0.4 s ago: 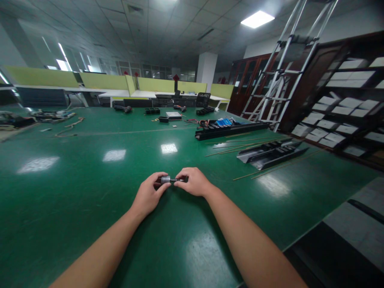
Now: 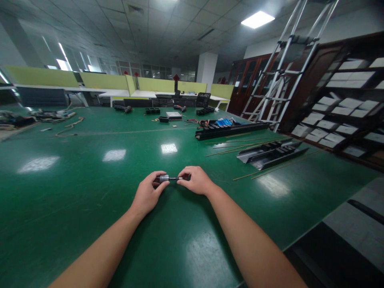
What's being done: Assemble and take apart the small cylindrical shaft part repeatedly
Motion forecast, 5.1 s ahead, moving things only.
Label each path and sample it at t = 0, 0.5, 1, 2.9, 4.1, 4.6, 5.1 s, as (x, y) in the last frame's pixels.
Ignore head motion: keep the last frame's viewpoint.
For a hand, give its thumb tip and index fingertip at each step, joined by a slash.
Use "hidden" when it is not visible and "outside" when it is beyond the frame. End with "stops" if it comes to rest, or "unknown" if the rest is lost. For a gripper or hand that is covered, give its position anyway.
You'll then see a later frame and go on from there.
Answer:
left hand: (168, 182)/(167, 174) (168, 181)/(166, 174) (166, 179)/(163, 173) (151, 206)/(156, 189) unknown
right hand: (178, 182)/(178, 180) (181, 181)/(180, 178) (182, 180)/(183, 178) (182, 189)/(182, 187) (181, 190)/(181, 188) (181, 190)/(181, 188) (183, 189)/(180, 184)

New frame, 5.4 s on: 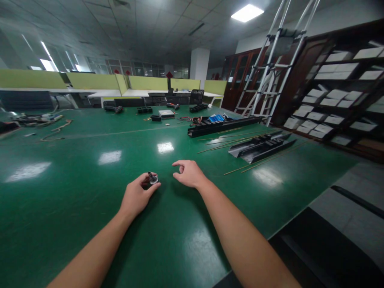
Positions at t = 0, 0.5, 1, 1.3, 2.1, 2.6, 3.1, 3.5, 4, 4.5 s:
left hand: (161, 183)/(158, 176) (156, 183)/(153, 175) (156, 182)/(152, 174) (156, 181)/(151, 172) (157, 182)/(156, 173) (157, 181)/(155, 170) (160, 186)/(159, 178) stops
right hand: (175, 174)/(172, 168) (168, 182)/(165, 177) (172, 175)/(172, 172) (170, 181)/(168, 178) (170, 182)/(167, 178) (169, 182)/(164, 165) (166, 185)/(162, 177) (165, 186)/(161, 180) stops

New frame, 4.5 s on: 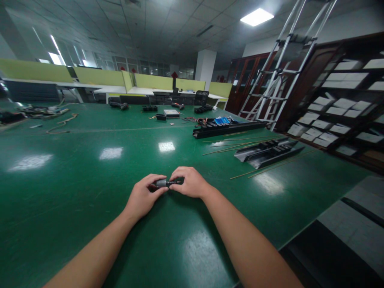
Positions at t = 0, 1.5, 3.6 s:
small dark sleeve: (179, 181) (183, 178) (188, 177)
left hand: (167, 187)/(167, 179) (166, 186)/(165, 177) (159, 200)/(165, 180)
right hand: (171, 187)/(170, 183) (176, 183)/(175, 180) (182, 183)/(182, 181)

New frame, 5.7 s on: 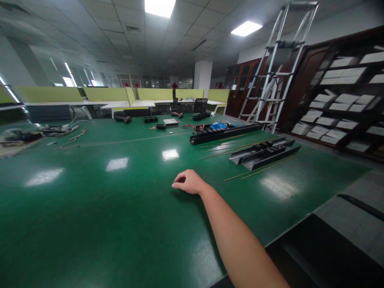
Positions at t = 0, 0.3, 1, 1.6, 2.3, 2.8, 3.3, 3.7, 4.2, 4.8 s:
right hand: (173, 186)/(174, 185) (173, 188)/(173, 184) (171, 186)/(168, 175) (170, 188)/(166, 178) (171, 188)/(169, 181) (172, 185)/(169, 176) (172, 185)/(169, 178) stops

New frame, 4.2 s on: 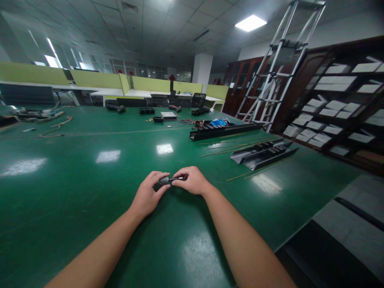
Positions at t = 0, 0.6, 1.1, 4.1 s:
small dark sleeve: (183, 178) (184, 176) (185, 176) (192, 177)
left hand: (169, 184)/(171, 175) (167, 184)/(170, 174) (167, 183)/(170, 174) (167, 202)/(171, 185)
right hand: (173, 183)/(172, 180) (174, 182)/(174, 179) (176, 181)/(176, 179) (185, 185)/(185, 183)

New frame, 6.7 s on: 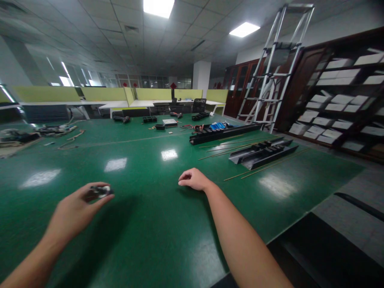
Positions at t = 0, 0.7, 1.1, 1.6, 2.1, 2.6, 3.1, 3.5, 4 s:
metal cylinder with shaft: (103, 191) (165, 184) (165, 185) (165, 185) (165, 183) stops
left hand: (116, 192)/(111, 186) (169, 188)/(169, 179) (169, 189)/(169, 180) (168, 188)/(169, 180) (170, 187)/(169, 179) stops

